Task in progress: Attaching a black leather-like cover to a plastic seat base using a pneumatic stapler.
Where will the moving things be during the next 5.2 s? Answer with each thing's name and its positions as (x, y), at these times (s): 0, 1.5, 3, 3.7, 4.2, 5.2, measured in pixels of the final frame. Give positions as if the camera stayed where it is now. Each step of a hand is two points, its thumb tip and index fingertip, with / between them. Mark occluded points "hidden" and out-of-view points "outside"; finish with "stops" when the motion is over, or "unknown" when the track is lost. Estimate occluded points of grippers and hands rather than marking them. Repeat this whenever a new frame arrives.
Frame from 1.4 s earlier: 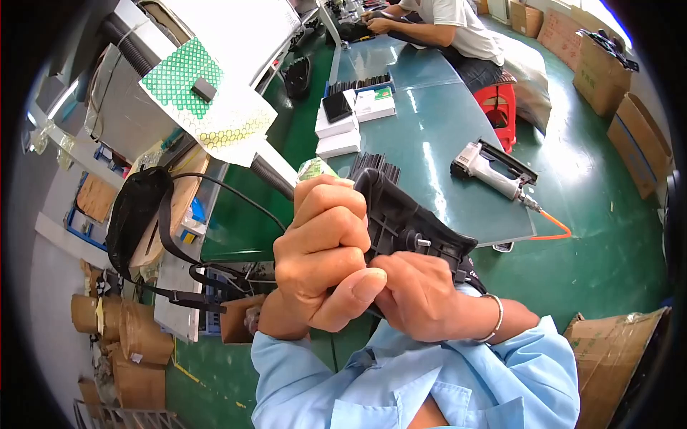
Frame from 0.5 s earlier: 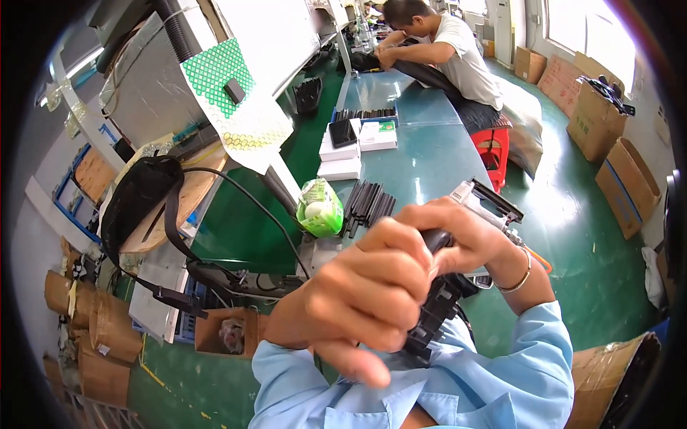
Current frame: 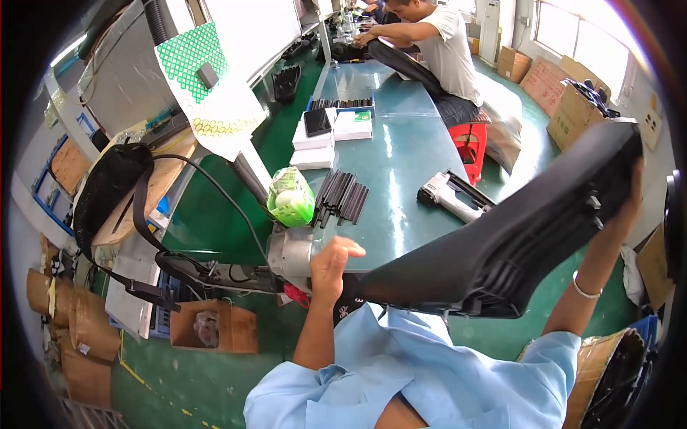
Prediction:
black seat with leather-like cover: (505, 241) (343, 284) (342, 298) (355, 279) (362, 273) (371, 252)
grey pneumatic stapler: (453, 198) (457, 193) (469, 263) (460, 278) (450, 284) (461, 277)
left hand: (343, 250)/(359, 256) (219, 306)/(232, 300) (187, 313)/(186, 305) (222, 295)/(219, 285) (242, 296)/(239, 287) (274, 292)/(265, 281)
right hand: (635, 162)/(617, 141) (456, 203)/(463, 193) (457, 280)/(458, 274) (446, 295)/(447, 279) (441, 295)/(443, 288) (455, 292)/(460, 288)

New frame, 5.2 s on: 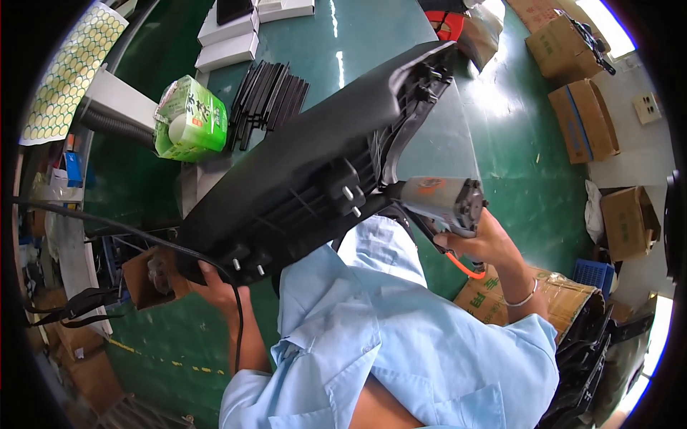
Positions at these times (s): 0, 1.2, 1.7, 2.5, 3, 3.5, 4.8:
black seat with leather-like cover: (317, 172) (345, 144) (362, 130) (373, 119) (371, 133) (419, 81) (353, 75)
grey pneumatic stapler: (438, 206) (430, 218) (411, 238) (412, 226) (392, 246) (471, 227) (418, 226)
left hand: (198, 260)/(185, 243) (296, 225)/(250, 202) (308, 205)/(269, 182) (269, 103)/(293, 88) (454, 22)/(434, 35) outside outside
right hand: (437, 240)/(441, 231) (422, 259)/(421, 226) (405, 280)/(402, 253) (414, 265)/(396, 259) (387, 286)/(387, 262) (452, 257)/(457, 234) (409, 263)/(405, 255)

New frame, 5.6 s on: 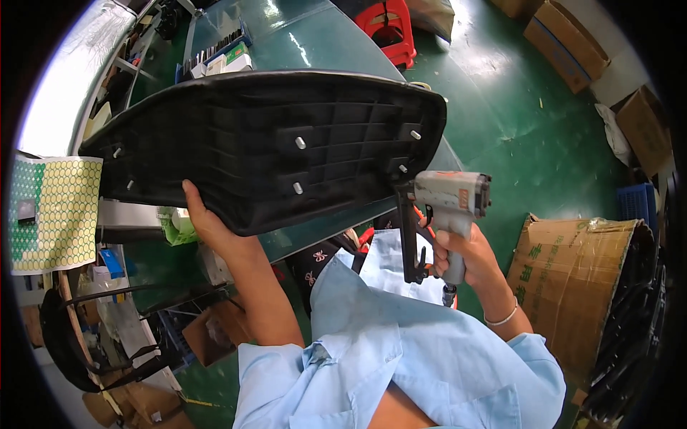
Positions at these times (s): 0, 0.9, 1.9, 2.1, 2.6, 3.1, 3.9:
black seat with leather-like cover: (274, 145) (314, 116) (332, 165) (325, 167) (353, 184) (381, 177) (374, 178)
grey pneumatic stapler: (445, 206) (464, 195) (448, 205) (454, 197) (450, 205) (465, 227) (444, 218)
left hand: (184, 182)/(199, 160) (256, 158)/(264, 135) (329, 237)/(344, 244) (354, 311)/(347, 304) (343, 220)/(318, 134) (351, 181)/(372, 117) (359, 176)/(380, 112)
right hand: (437, 233)/(426, 225) (448, 230)/(440, 218) (446, 243)/(442, 209) (449, 235)/(450, 217) (443, 237)/(449, 222) (457, 256)/(464, 236) (435, 255)/(441, 231)

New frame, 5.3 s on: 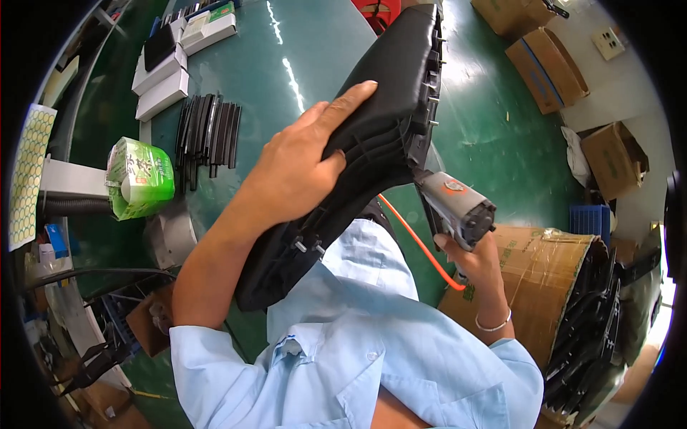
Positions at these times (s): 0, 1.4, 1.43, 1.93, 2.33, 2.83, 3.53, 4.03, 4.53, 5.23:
black seat with leather-like cover: (360, 156) (368, 145) (370, 145) (327, 140) (343, 147) (320, 149) (321, 180) (319, 178) (319, 161) (319, 158)
grey pneumatic stapler: (454, 207) (465, 202) (470, 201) (459, 210) (441, 205) (431, 199) (424, 199) stops
left hand: (330, 151)/(364, 86) (358, 112)/(396, 59) (358, 112)/(395, 59) (282, 125)/(281, 78) (346, 106)/(356, 84) (391, 140)/(386, 135) (390, 153)/(371, 149) (390, 141)/(379, 140) (391, 136)/(379, 128) (388, 151)/(374, 150)
right hand: (436, 241)/(443, 222) (444, 230)/(447, 211) (449, 227)/(452, 210) (438, 246)/(441, 228) (423, 240)/(429, 229) (413, 232)/(414, 207) (407, 229)/(412, 212) stops

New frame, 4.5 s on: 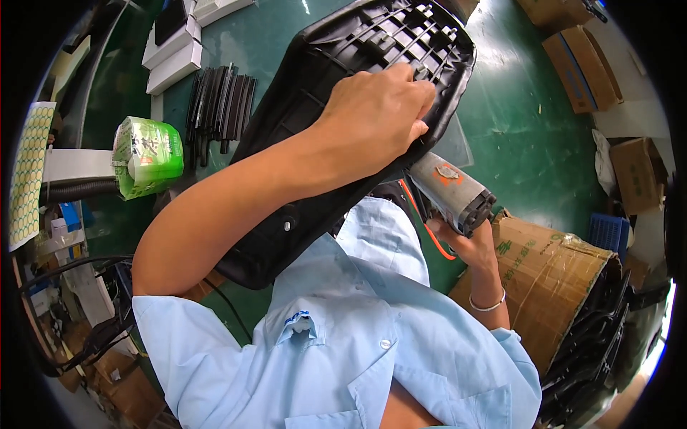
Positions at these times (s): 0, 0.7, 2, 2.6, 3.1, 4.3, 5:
black seat with leather-like cover: (338, 145) (338, 140) (338, 144) (342, 141) (360, 139) (368, 166) (371, 164)
grey pneumatic stapler: (449, 193) (448, 194) (448, 195) (448, 198) (491, 211) (451, 204) (395, 245)
left hand: (419, 124)/(407, 113) (414, 140)/(400, 137) (417, 126)/(407, 138) (348, 20)/outside (358, 88)/(359, 52) (379, 96)/(410, 38) (386, 105)/(430, 50)
right hand: (428, 226)/(435, 203) (427, 227)/(434, 206) (426, 226)/(434, 204) (426, 225)/(435, 205) (467, 236)/(474, 217) (429, 235)/(439, 213) (384, 288)/(392, 263)

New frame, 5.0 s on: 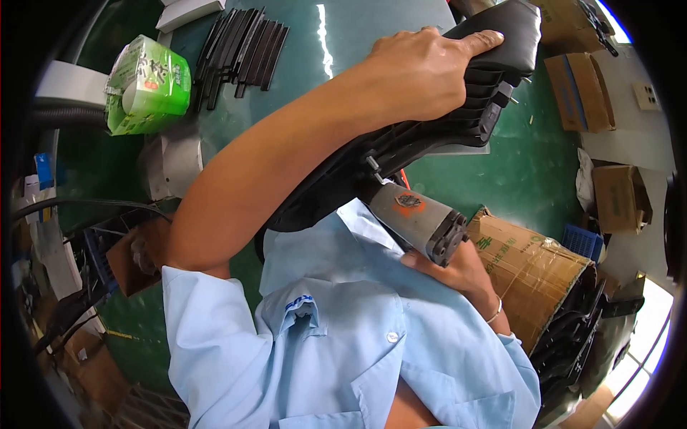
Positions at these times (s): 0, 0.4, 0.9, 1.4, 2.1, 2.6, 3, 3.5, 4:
black seat with leather-like cover: (403, 134) (398, 110) (427, 51) (441, 56) (364, 48) (333, 40) (313, 20) (259, 104) (259, 104)
grey pneumatic stapler: (416, 220) (450, 231) (448, 216) (450, 209) (407, 208) (418, 207) (464, 185) (448, 86) (438, 88)
left hand: (438, 79)/(484, 42) (435, 43)/(436, 5) outside unknown
right hand: (403, 263)/(409, 239) (417, 272)/(430, 235) (424, 249)/(432, 225) (425, 242)/(428, 223) (397, 252)/(388, 227) (402, 245)/(406, 227) (452, 223)/(454, 187) (432, 107)/(448, 70) outside

